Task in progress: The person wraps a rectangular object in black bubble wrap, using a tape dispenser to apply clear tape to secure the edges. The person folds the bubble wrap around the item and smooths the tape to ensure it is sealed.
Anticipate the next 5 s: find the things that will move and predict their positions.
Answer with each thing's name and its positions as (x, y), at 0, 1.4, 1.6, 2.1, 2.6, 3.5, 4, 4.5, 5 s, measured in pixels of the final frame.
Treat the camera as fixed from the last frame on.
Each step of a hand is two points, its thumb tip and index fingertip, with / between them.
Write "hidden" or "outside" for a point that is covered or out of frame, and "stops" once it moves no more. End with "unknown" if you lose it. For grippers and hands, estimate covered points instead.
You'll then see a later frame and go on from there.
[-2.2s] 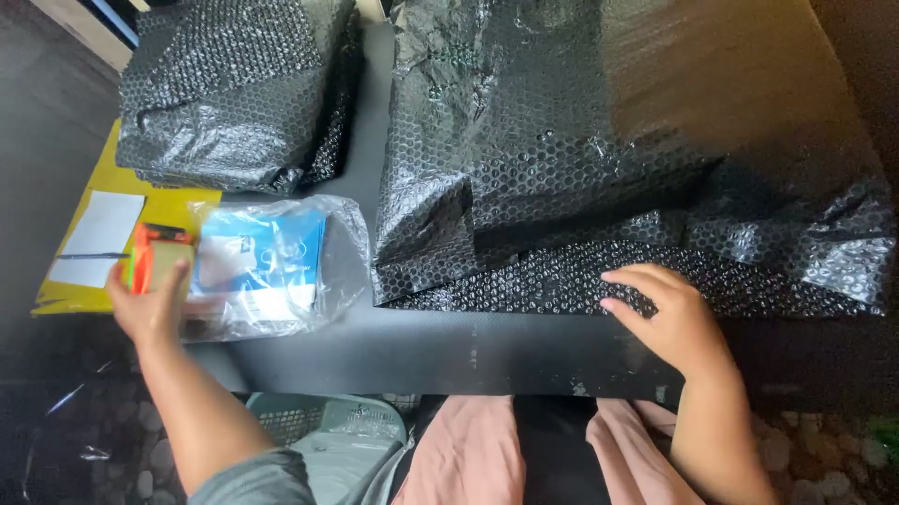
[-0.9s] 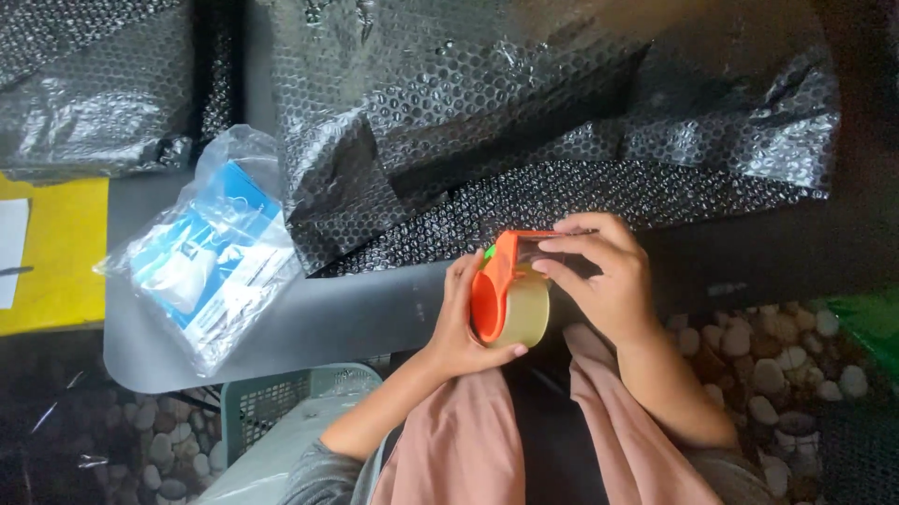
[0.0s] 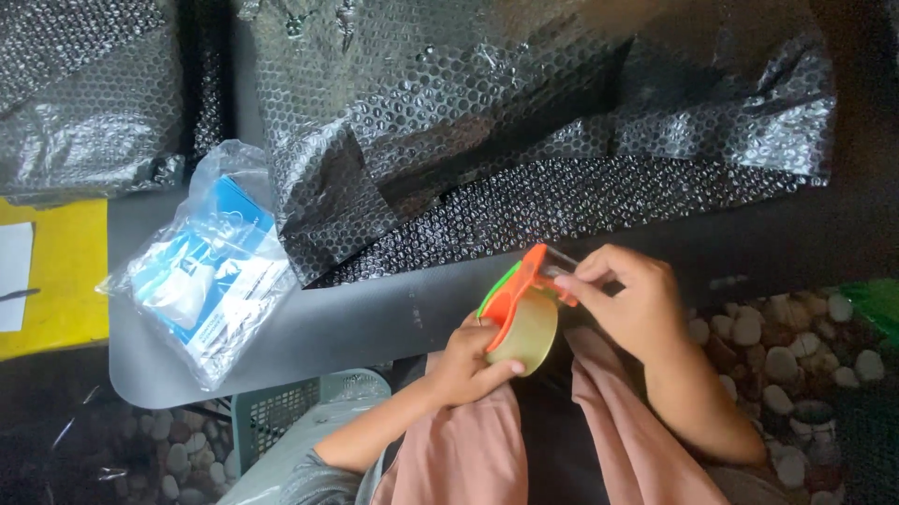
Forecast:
orange tape dispenser with clear tape roll: (523, 311) (141, 273) (165, 266) (167, 278) stops
large package in black bubble wrap: (520, 98) (520, 98) (520, 98) (545, 45) (549, 52) (542, 44) (541, 37) stops
strip of clear tape: hidden (527, 146) (482, 66) (392, 95) (359, 114) (372, 97) outside outside outside
left hand: (520, 368)/(507, 358) (203, 294)/(171, 321) (230, 291)/(185, 283) (329, 34)/outside (335, 31)/outside (351, 19)/(346, 6) (351, 16)/(353, 8) (357, 19)/(354, 11) (354, 24)/(355, 15)
right hand: (564, 279)/(586, 282) (527, 221)/(555, 157) (469, 176)/(484, 115) (403, 131)/(403, 112) (380, 152)/(382, 107) (380, 157)/(377, 92) outside outside outside

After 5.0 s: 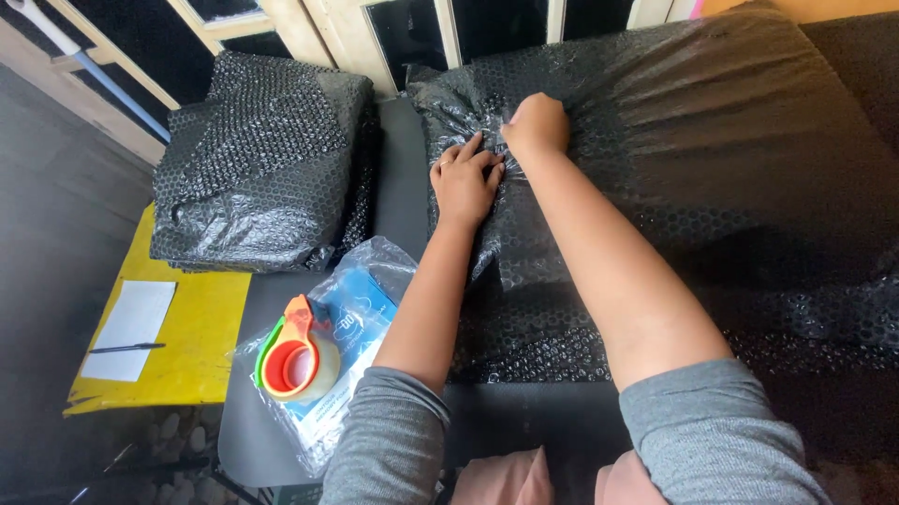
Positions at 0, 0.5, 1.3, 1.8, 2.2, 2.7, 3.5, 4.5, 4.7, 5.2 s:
orange tape dispenser with clear tape roll: (295, 355) (295, 355) (295, 355) (295, 355) (295, 355) (299, 350) (506, 424) (718, 481) (717, 491) (678, 490)
large package in black bubble wrap: (660, 196) (668, 197) (685, 205) (717, 214) (705, 223) (713, 295) stops
left hand: (500, 169)/(500, 162) (499, 168)/(497, 165) (583, 276)/(574, 266) (606, 343)/(576, 296) (575, 313)/(573, 281) (321, 338)/(250, 340) outside/(499, 381) outside/(704, 425) outside/(712, 438) outside
right hand: (508, 128)/(514, 124) (505, 151)/(507, 120) (653, 325)/(651, 295) (676, 341)/(670, 316) (663, 358)/(682, 296) (700, 347)/(707, 325) (696, 378)/(694, 358) (792, 457)/(793, 466) (796, 463)/(792, 463) (771, 473)/(790, 474)

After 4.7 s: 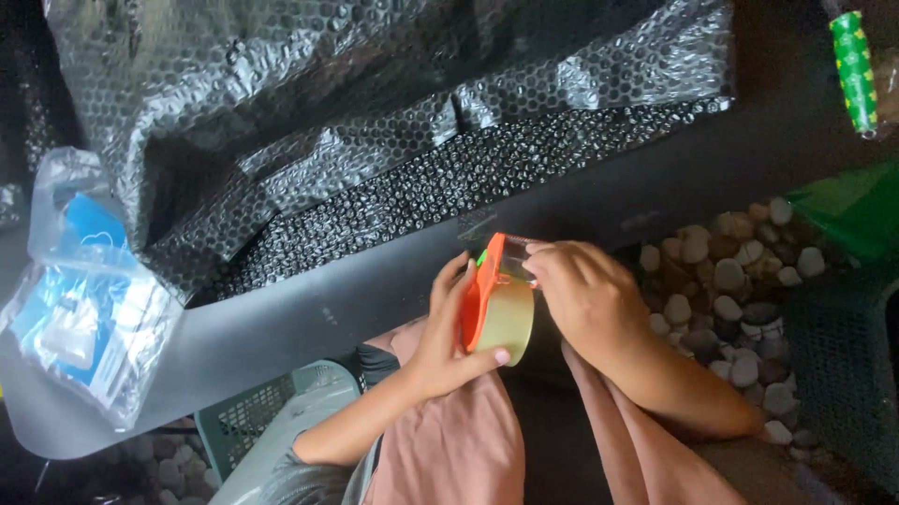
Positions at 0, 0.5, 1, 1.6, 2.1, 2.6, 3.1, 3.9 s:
orange tape dispenser with clear tape roll: (497, 303) (483, 309) (486, 323) (488, 349) (471, 342) (482, 322) (502, 309) (481, 321)
strip of clear tape: hidden hidden (558, 300) (536, 313) (749, 206) (882, 97) hidden hidden
left hand: (510, 357)/(473, 259) (491, 361)/(476, 351) (488, 386)/(450, 371) (479, 412)/(460, 393) (473, 415)/(446, 388) (473, 383)/(453, 373) (502, 377)/(495, 351) (493, 390)/(476, 359)
right hand: (528, 262)/(527, 262) (516, 278)/(530, 273) (568, 286)/(581, 282) (521, 297)/(545, 298) (741, 211)/(755, 223) (858, 141)/(851, 159) (778, 165)/(820, 137) (514, 302)/(530, 301)

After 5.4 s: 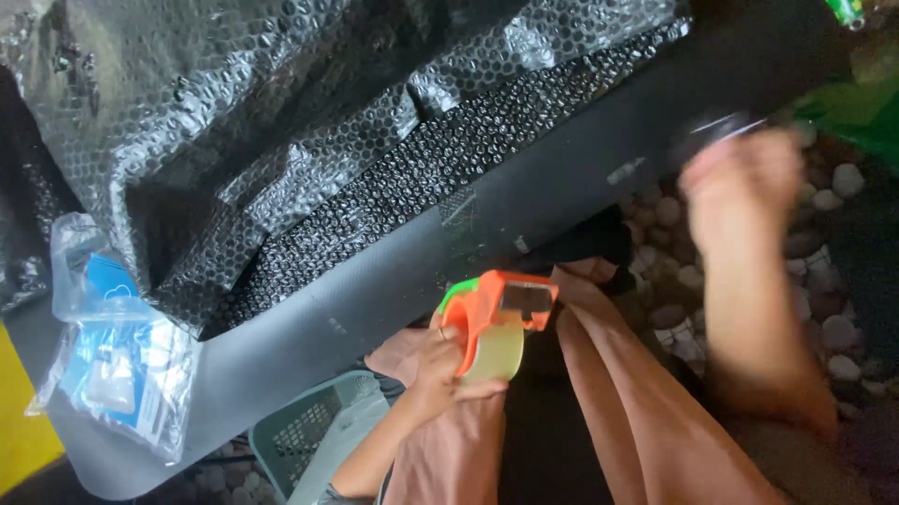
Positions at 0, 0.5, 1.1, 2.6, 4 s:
strip of clear tape: (723, 130) (806, 74) hidden hidden hidden
left hand: (507, 384)/(482, 359) (508, 381)/(472, 366) (503, 380)/(468, 364) (505, 383)/(483, 354) (507, 397)/(455, 388)
right hand: (721, 134)/(734, 149) (811, 79)/(804, 98) (805, 88)/(832, 127) (547, 292)/(550, 294) (773, 120)/(774, 145)

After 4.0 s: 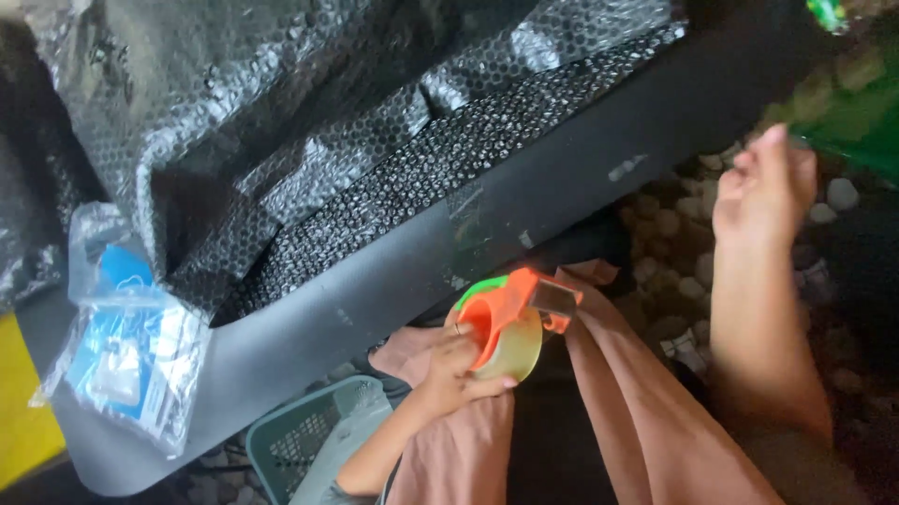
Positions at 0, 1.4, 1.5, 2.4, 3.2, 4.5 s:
orange tape dispenser with clear tape roll: (508, 323) (485, 301) (487, 305) (498, 319) (495, 325) (487, 299)
strip of clear tape: hidden hidden hidden (570, 263) (549, 276) hidden
left hand: (515, 383)/(463, 373) (500, 356)/(480, 340) (501, 356)/(485, 350) (505, 369)/(479, 362) (483, 376)/(464, 356) (503, 356)/(479, 346)
right hand: (777, 127)/(777, 151) (507, 268)/(510, 273) (513, 273)/(519, 274) (573, 258)/(589, 260) (550, 265)/(579, 274) (608, 219)/(628, 182)

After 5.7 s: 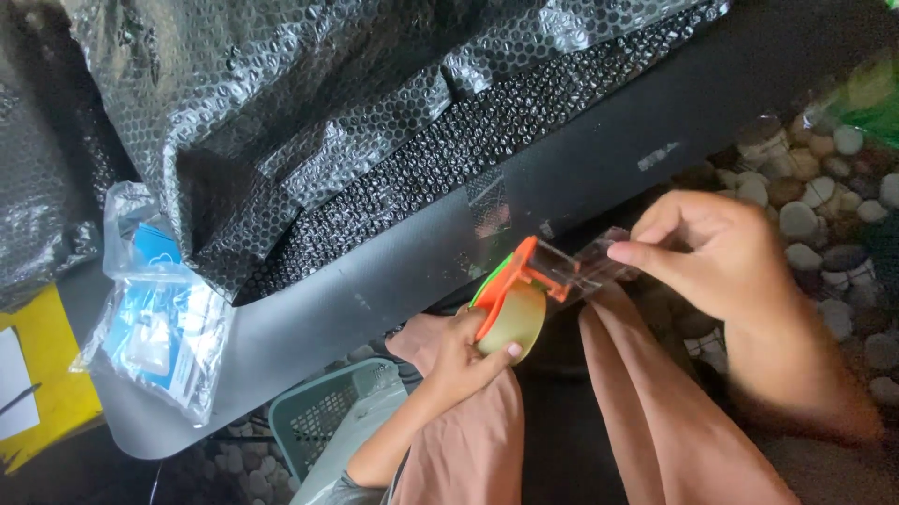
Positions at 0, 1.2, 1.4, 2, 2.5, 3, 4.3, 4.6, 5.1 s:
orange tape dispenser with clear tape roll: (514, 302) (496, 327) (508, 315) (504, 314) (507, 314) (509, 303) (500, 303) (508, 310) (505, 317)
strip of clear tape: (601, 261) (564, 251) (708, 165) (734, 157) (712, 151) (706, 154) hidden hidden hidden
strip of clear tape: hidden hidden hidden hidden hidden hidden hidden (555, 282) (577, 254)
left hand: (519, 342)/(485, 346) (497, 382)/(474, 367) (505, 371)/(494, 351) (498, 367)/(463, 363) (502, 367)/(468, 361) (504, 364)/(491, 346) (514, 366)/(506, 343) (517, 369)/(488, 364) (510, 375)/(480, 370)
right hand: (616, 252)/(643, 247) (575, 234)/(607, 250) (725, 174)/(733, 189) (755, 165)/(751, 172) (726, 158)/(734, 170) (679, 181)/(670, 212) (539, 289)/(547, 280) (566, 285)/(584, 277) (575, 244)/(596, 237)

